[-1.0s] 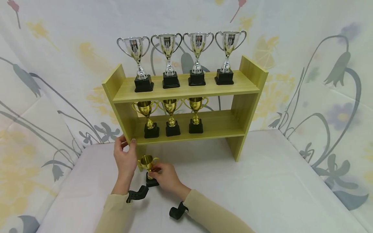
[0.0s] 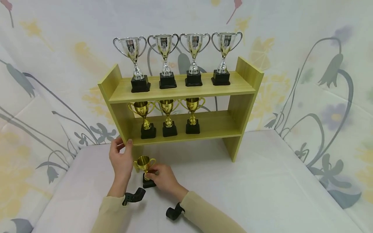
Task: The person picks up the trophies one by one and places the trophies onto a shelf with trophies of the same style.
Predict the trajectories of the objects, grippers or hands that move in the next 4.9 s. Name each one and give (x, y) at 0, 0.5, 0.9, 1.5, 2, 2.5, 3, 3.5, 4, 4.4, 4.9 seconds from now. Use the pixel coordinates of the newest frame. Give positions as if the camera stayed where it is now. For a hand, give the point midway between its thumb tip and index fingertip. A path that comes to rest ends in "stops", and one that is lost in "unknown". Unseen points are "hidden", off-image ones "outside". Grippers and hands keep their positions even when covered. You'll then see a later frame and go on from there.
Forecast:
small gold trophy with black base: (146, 171) (146, 171) (146, 171) (146, 171) (146, 171) (147, 170) (148, 169) (150, 169) (153, 166) (153, 165) (155, 163)
right hand: (148, 174) (148, 174) (148, 174) (148, 174) (148, 173) (149, 173) (149, 173) (151, 172) (153, 169) (154, 167) (155, 166)

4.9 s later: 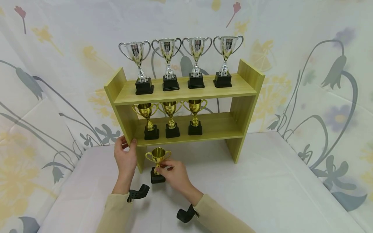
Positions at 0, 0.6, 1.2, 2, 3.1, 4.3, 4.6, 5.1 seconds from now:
small gold trophy with black base: (158, 164) (160, 163) (164, 162) (168, 159) (179, 156) (188, 157) (191, 156) (197, 155)
right hand: (158, 166) (160, 166) (163, 165) (168, 162) (178, 159) (188, 161) (191, 160) (197, 158)

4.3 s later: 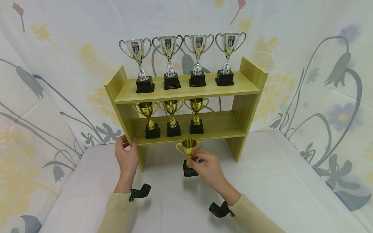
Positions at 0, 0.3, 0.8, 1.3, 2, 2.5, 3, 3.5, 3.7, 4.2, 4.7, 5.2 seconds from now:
small gold trophy with black base: (189, 156) (193, 155) (199, 154) (202, 152) (203, 151) (203, 150) (205, 149) (206, 147) (208, 146) (212, 143) (217, 139) (222, 135)
right hand: (190, 160) (192, 159) (198, 157) (201, 155) (203, 155) (202, 154) (204, 152) (206, 151) (207, 150) (211, 148) (217, 144) (222, 139)

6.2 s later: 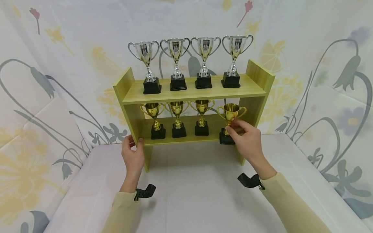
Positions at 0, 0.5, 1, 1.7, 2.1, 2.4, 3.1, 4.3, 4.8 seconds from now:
small gold trophy with black base: (229, 123) (228, 119) (227, 117) stops
right hand: (229, 126) (228, 121) (228, 117) stops

